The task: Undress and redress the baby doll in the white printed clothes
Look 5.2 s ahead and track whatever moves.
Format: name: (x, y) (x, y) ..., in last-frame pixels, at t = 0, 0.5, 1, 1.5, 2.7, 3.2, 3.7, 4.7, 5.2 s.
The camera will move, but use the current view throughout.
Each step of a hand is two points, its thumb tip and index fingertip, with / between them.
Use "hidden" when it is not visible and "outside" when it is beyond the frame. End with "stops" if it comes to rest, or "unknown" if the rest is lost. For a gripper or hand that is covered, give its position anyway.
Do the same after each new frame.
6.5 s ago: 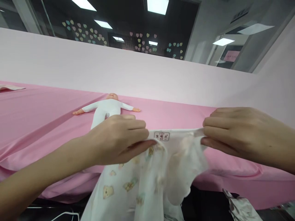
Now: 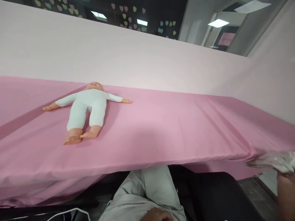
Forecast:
white printed baby pants: hidden (193, 127) (201, 131) stops
white baby wrap shirt with gray-green print: hidden outside (196, 109) (133, 157) (144, 102) (140, 107) (143, 101) (152, 98) (156, 136)

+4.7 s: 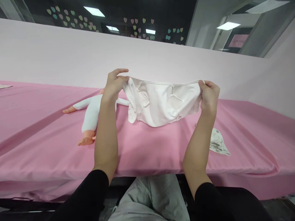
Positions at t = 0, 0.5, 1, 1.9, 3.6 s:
white baby wrap shirt with gray-green print: (161, 103) (165, 142) (148, 135) (163, 97) (153, 117)
left hand: (128, 78)/(129, 73) (34, 46)/(48, 24) (132, 109)/(134, 106) (123, 77)/(128, 75) (132, 110)/(131, 100)

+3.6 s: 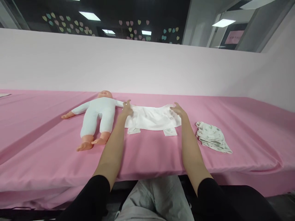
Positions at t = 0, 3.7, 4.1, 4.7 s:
baby doll: (100, 110) (151, 113) (152, 115) (151, 117)
white baby wrap shirt with gray-green print: (152, 118) (168, 122) stops
left hand: (131, 112)/(130, 102) (146, 113)/(147, 113) (148, 116)/(149, 117) unknown

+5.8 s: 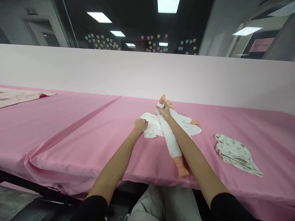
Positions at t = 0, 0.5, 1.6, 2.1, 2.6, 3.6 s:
white baby wrap shirt with gray-green print: (153, 126) (151, 125) (159, 122) (162, 121) (164, 117) (161, 119)
left hand: (147, 123)/(146, 125) (148, 117)/(145, 116) (166, 110)/(167, 109) unknown

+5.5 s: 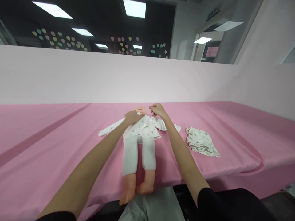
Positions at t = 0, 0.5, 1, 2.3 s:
white printed baby pants: (201, 142) (201, 142) (201, 142) (156, 120)
white baby wrap shirt with gray-green print: (140, 127) (140, 128) (118, 129) (117, 139)
left hand: (143, 114)/(136, 115) (135, 119)/(134, 119) (111, 121)/(111, 120) (155, 99)/(155, 97)
right hand: (149, 110)/(148, 113) (154, 122)/(152, 119) (161, 104)/(160, 99) (159, 97)/(161, 94)

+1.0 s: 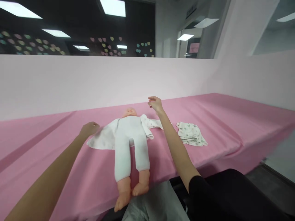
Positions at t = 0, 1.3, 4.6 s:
white printed baby pants: (191, 134) (145, 120) (165, 154)
white baby wrap shirt with gray-green print: (108, 135) (103, 146) (103, 146)
left hand: (100, 127)/(100, 127) (136, 101)/(138, 98) (143, 145)/(147, 143)
right hand: (150, 104)/(149, 99) (141, 98)/(143, 94) (150, 128)/(143, 143)

